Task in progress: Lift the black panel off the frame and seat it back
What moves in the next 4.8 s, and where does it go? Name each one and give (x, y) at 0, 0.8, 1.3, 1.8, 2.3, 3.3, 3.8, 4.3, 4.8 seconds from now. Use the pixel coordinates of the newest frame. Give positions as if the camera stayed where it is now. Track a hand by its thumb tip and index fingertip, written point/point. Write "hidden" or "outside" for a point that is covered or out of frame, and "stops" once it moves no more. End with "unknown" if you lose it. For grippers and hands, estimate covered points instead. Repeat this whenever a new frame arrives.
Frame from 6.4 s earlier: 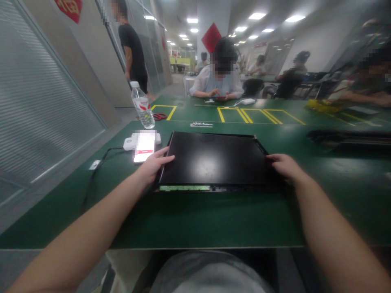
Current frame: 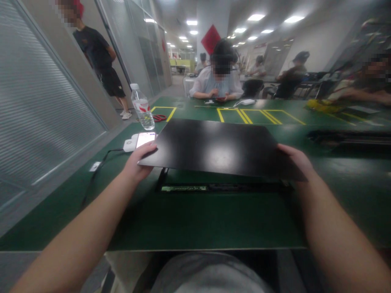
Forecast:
left hand: (159, 146)/(162, 142) (167, 153)/(166, 150) (169, 155)/(167, 151) (174, 159)/(173, 153) (175, 159)/(175, 152) stops
right hand: (276, 148)/(272, 147) (275, 150)/(274, 149) (272, 151)/(273, 151) (273, 153)/(272, 153) (272, 154)/(270, 155) stops

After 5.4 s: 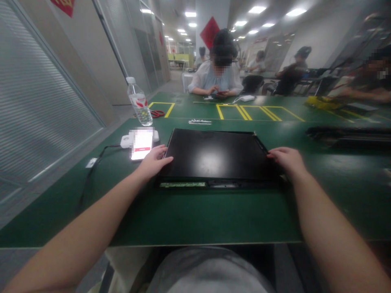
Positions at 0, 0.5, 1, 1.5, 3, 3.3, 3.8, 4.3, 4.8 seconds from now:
left hand: (176, 158)/(173, 152) (176, 163)/(171, 156) (177, 163)/(171, 157) (177, 163)/(171, 157) (176, 181)/(182, 166) (177, 179)/(183, 170) (176, 178)/(183, 172) stops

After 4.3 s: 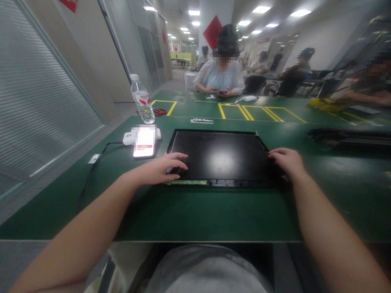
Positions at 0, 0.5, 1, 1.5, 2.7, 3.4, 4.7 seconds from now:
left hand: (178, 176)/(185, 172) (178, 175)/(187, 172) (176, 176)/(185, 165) (176, 175)/(187, 169) (177, 162)/(175, 149) (167, 159)/(172, 144) (177, 157)/(175, 146)

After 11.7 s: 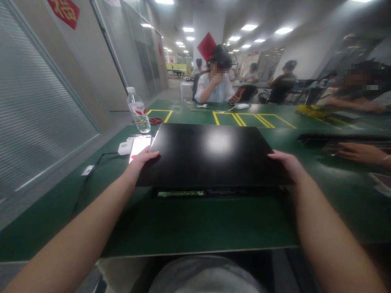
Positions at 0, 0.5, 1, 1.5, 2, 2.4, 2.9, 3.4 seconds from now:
black flat display panel: (214, 153) (205, 155) (211, 159) (212, 162) stops
left hand: (161, 154)/(163, 146) (157, 152)/(160, 147) (172, 161)/(171, 155) (175, 162)/(172, 159) (168, 165)/(168, 155) (172, 166)/(172, 153) (175, 168)/(175, 154) (175, 169)/(174, 156)

